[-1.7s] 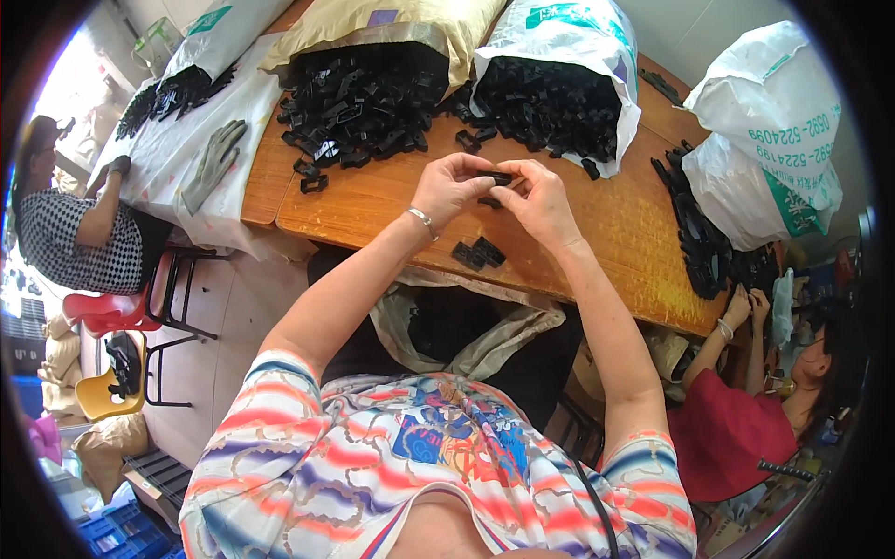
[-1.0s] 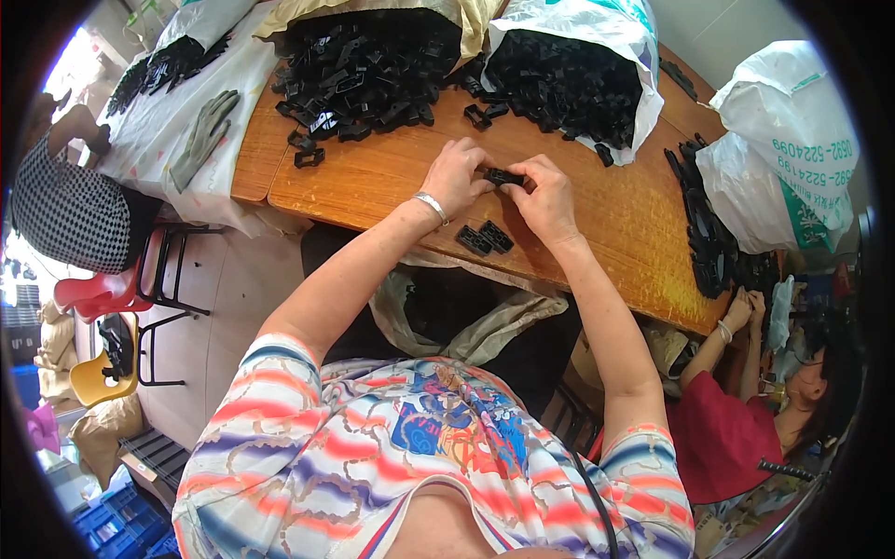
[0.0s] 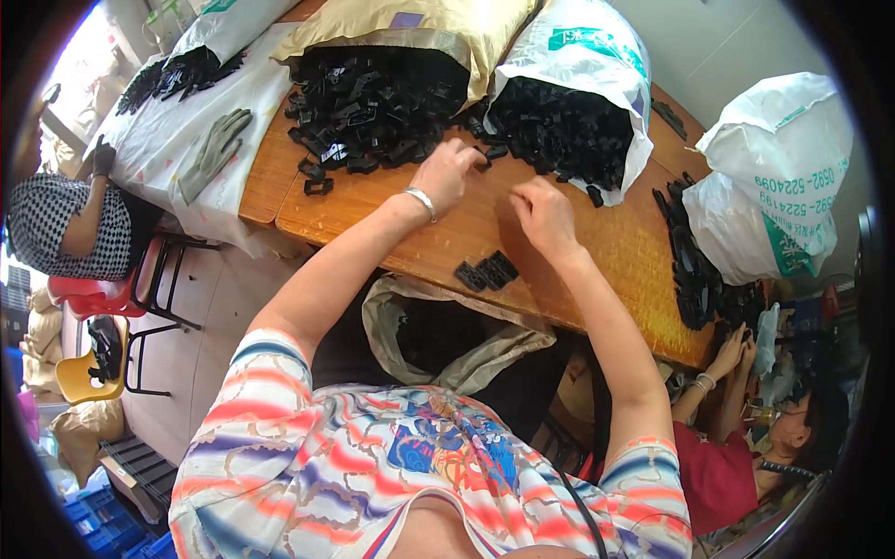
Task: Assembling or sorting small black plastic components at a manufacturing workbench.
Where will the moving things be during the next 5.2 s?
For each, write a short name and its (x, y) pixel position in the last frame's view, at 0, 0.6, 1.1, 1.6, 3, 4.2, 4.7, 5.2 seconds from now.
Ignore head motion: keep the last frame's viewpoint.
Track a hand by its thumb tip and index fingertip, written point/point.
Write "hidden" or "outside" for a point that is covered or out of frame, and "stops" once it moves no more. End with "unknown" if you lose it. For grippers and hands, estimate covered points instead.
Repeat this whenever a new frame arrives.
black plastic buckle frame: (478, 158) (494, 201) (490, 202) (490, 202) hidden hidden hidden hidden
black plastic buckle insert: hidden (518, 193) (520, 222) (505, 204) hidden hidden hidden hidden
left hand: (465, 170)/(478, 161) (484, 206)/(489, 195) (476, 204)/(475, 187) (479, 209)/(479, 193) (368, 293)/(373, 286) (458, 199)/(437, 148) (465, 203)/(454, 158) (464, 203)/(457, 157)
right hand: (515, 194)/(512, 192) (520, 178)/(522, 178) (526, 224)/(528, 212) (502, 209)/(501, 196) (495, 349)/(486, 340) (480, 347)/(473, 335) (506, 147)/(497, 140) (515, 160)/(509, 157)

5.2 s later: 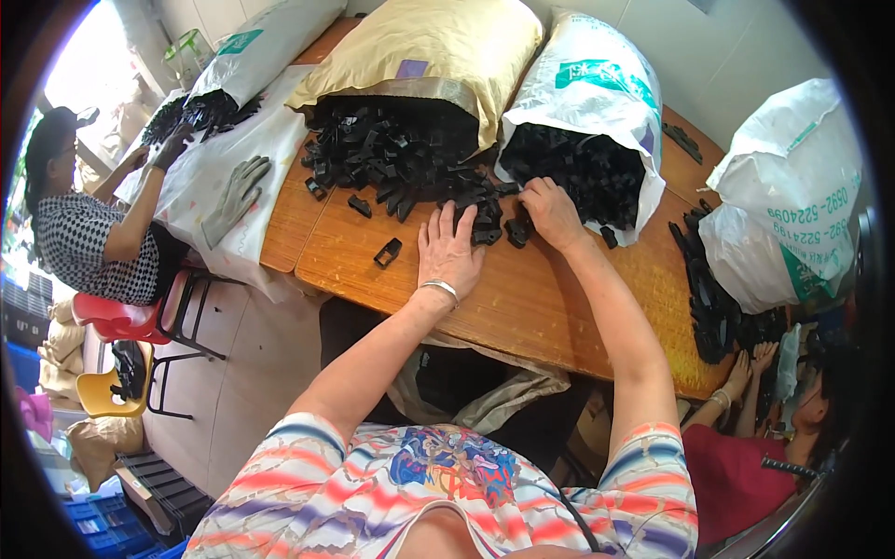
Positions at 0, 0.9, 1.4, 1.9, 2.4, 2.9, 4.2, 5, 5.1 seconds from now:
black plastic buckle frame: hidden (470, 245) (480, 272) (477, 270) (485, 297) hidden hidden hidden hidden
black plastic buckle insert: hidden (556, 250) (510, 259) (490, 272) hidden hidden hidden hidden hidden
black plastic buckle frame: (387, 252) (387, 252) (387, 252) (387, 252) (387, 252) (478, 271) (503, 291) hidden hidden
black plastic buckle insert: hidden hidden hidden (563, 279) (563, 279) (560, 273) (517, 291) hidden hidden
left hand: (478, 249)/(470, 204) (462, 253)/(468, 238) (472, 277)/(484, 241) (477, 277)/(484, 232) (459, 276)/(479, 243) (474, 273)/(483, 253) (493, 295)/(494, 278) (491, 238)/(483, 229) (492, 239)/(484, 232)
right hand: (528, 203)/(523, 199) (563, 245)/(565, 236) (512, 268)/(515, 254) (487, 279)/(489, 268) (493, 304)/(488, 286) (554, 295)/(552, 285) (513, 295)/(516, 281) (472, 383)/(475, 369) (506, 347)/(509, 337)

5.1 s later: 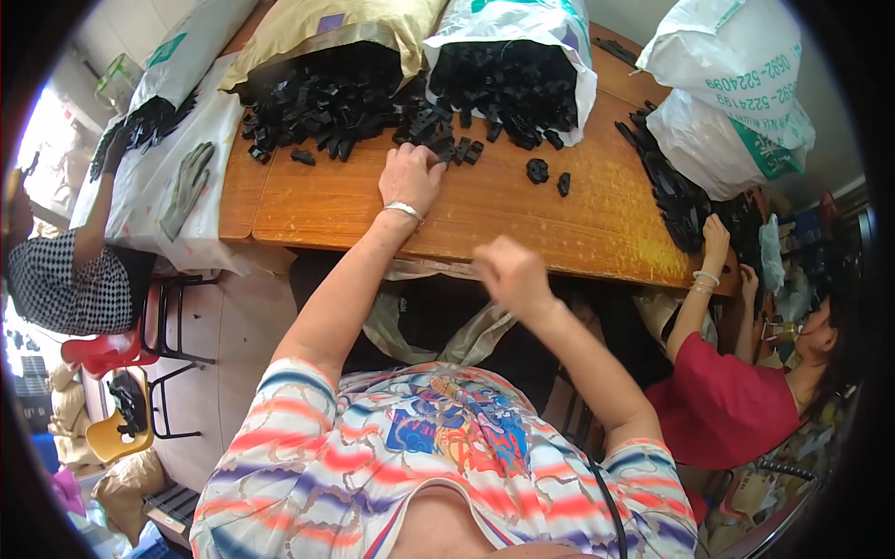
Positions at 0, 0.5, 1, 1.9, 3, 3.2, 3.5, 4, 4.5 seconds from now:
black plastic buckle frame: hidden (454, 162) (453, 199) (448, 225) hidden hidden hidden hidden hidden
black plastic buckle insert: (537, 170) (523, 178) (473, 193) hidden hidden hidden hidden hidden hidden
black plastic buckle frame: hidden hidden (470, 153) (470, 153) (468, 196) (467, 204) (466, 202) (460, 204) (454, 206)
black plastic buckle insert: hidden hidden (545, 165) (545, 165) (514, 199) (511, 199) (514, 198) (471, 200) hidden
left hand: (441, 166)/(432, 162) (450, 172)/(442, 170) (447, 209)/(444, 190) (429, 206)/(439, 201) (452, 189)/(470, 180) (455, 199)/(460, 193) (456, 201)/(451, 187) unknown
right hand: (477, 265)/(477, 255) (523, 182)/(532, 169) (475, 201)/(473, 186) (464, 232)/(455, 219) (518, 194)/(513, 189) (517, 194)/(511, 188) (518, 202)/(517, 188) (475, 206)/(471, 193) (475, 217)/(466, 200)

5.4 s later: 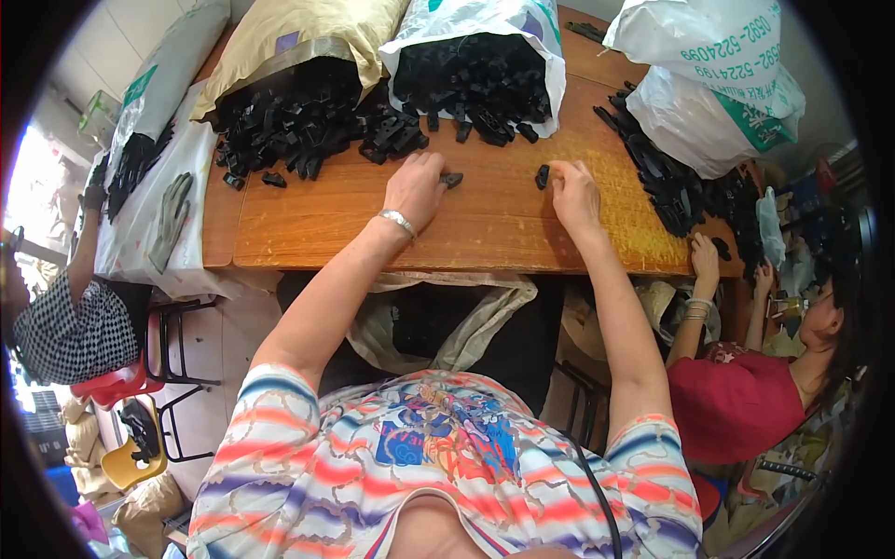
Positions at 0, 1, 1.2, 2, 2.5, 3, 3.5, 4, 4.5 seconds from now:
black plastic buckle frame: (450, 179) (410, 207) (414, 206) (408, 214) hidden hidden hidden hidden hidden
black plastic buckle insert: (543, 176) (490, 204) (488, 203) hidden hidden hidden hidden hidden hidden
black plastic buckle frame: hidden hidden hidden hidden hidden (402, 187) (412, 201) (406, 206) (408, 209)
black plastic buckle insert: hidden hidden hidden hidden hidden hidden (444, 189) (419, 202) (420, 207)
left hand: (442, 182)/(440, 169) (408, 217)/(402, 196) (409, 216)/(404, 199) (405, 218)/(407, 203) (374, 163)/(372, 155) (400, 196)/(394, 178) (408, 218)/(406, 212) (400, 216)/(395, 198) (403, 218)/(397, 202)
right hand: (557, 176)/(553, 165) (504, 201)/(503, 189) (493, 208)/(489, 194) (434, 217)/(424, 205) (422, 313)/(418, 303) (467, 137)/(462, 134) (446, 192)/(446, 177) (426, 206)/(416, 195) (426, 209)/(415, 199)

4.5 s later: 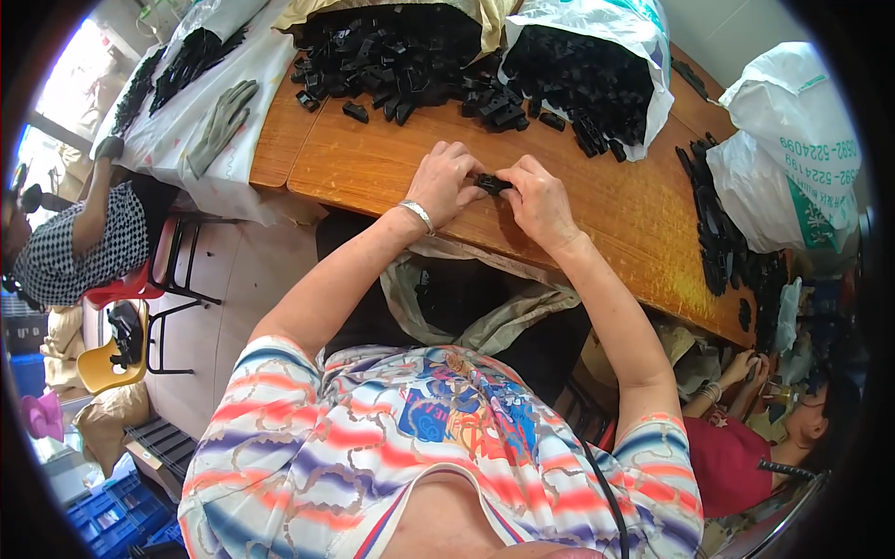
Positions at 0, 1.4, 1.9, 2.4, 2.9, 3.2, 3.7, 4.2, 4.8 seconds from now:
black plastic buckle frame: hidden (500, 185) (497, 175) (489, 179) (486, 242) hidden hidden hidden hidden
black plastic buckle insert: hidden hidden (547, 165) (500, 181) hidden hidden hidden hidden hidden
black plastic buckle frame: hidden hidden hidden hidden hidden (508, 106) (512, 177) (504, 186) (497, 185)
black plastic buckle insert: hidden hidden hidden hidden hidden hidden (575, 146) (548, 178) hidden
left hand: (478, 190)/(477, 172) (491, 179)/(491, 171) (485, 183)/(485, 167) (483, 188)/(483, 173) (488, 136)/(494, 118) (505, 111)/(506, 98) (504, 168)/(508, 161) (492, 192)/(495, 170) (492, 190)/(492, 172)
right hand: (506, 189)/(499, 176) (546, 122)/(545, 112) (554, 174)/(554, 158) (513, 184)/(502, 171) (500, 254)/(495, 233) (507, 259)/(507, 248) (567, 154)/(580, 145) (554, 177)/(547, 164) (513, 195)/(506, 179)

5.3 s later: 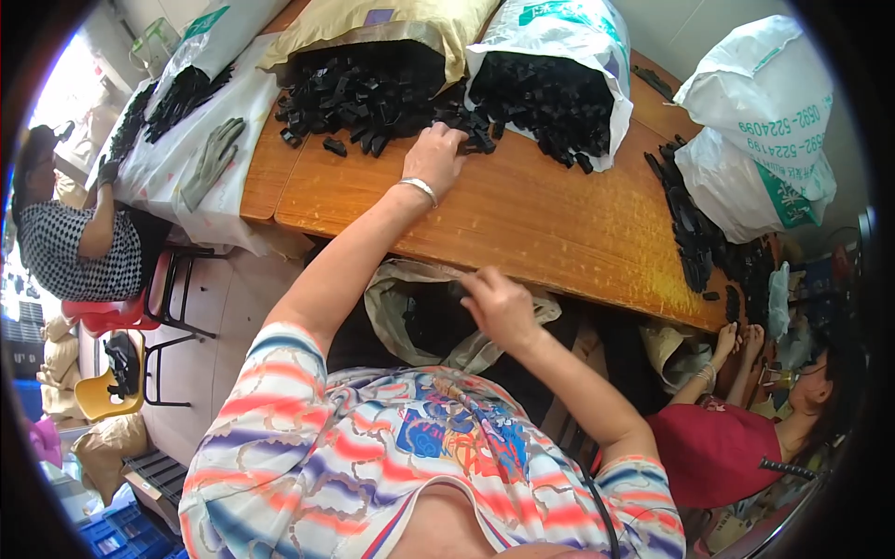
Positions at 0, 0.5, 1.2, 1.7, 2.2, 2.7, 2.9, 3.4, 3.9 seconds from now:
black plastic buckle frame: hidden (470, 181) (460, 195) (451, 205) (449, 204) hidden hidden hidden hidden
black plastic buckle insert: hidden (559, 158) (504, 173) (474, 196) hidden hidden hidden hidden hidden
black plastic buckle frame: hidden hidden hidden hidden hidden (420, 142) (422, 148) (470, 195) (467, 195)
black plastic buckle insert: hidden hidden hidden hidden hidden hidden hidden (550, 156) (502, 183)
left hand: (459, 156)/(464, 144) (468, 205)/(462, 191) (457, 204)/(459, 187) (454, 215)/(448, 193) (447, 214)/(444, 198) (410, 148)/(417, 135) (413, 152)/(413, 141) (457, 190)/(467, 177) (451, 199)/(453, 184)
right hand: (466, 303)/(465, 282) (555, 160)/(557, 152) (505, 181)/(507, 167) (478, 204)/(478, 190) (466, 212)/(458, 203) (453, 304)/(444, 287) (457, 299)/(454, 286) (547, 164)/(557, 155) (505, 191)/(504, 177)

